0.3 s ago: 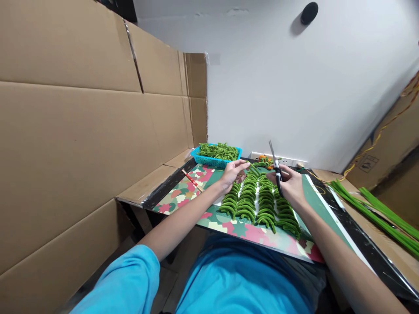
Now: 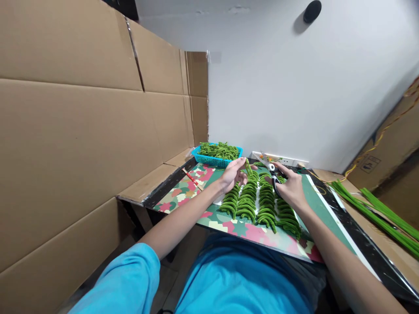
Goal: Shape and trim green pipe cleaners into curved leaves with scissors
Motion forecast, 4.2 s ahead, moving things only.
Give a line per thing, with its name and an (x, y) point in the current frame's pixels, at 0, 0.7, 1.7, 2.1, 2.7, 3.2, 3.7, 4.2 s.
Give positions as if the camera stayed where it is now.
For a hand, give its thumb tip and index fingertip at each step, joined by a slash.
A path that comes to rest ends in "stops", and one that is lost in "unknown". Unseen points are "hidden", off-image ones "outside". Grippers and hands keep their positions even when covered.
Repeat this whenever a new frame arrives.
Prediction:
black-handled scissors: (274, 167) (269, 170) (266, 172) (266, 173) (264, 172) (264, 173) stops
green pipe cleaner leaf: (248, 166) (246, 168) (248, 170) (249, 170) (250, 170) (252, 172) stops
left hand: (249, 157)/(247, 163) (253, 161)/(251, 168) (256, 165)/(251, 166) (258, 167)/(254, 169) (258, 168)/(255, 170) (261, 171)/(256, 171) (261, 172)/(257, 174) (262, 173)/(255, 176)

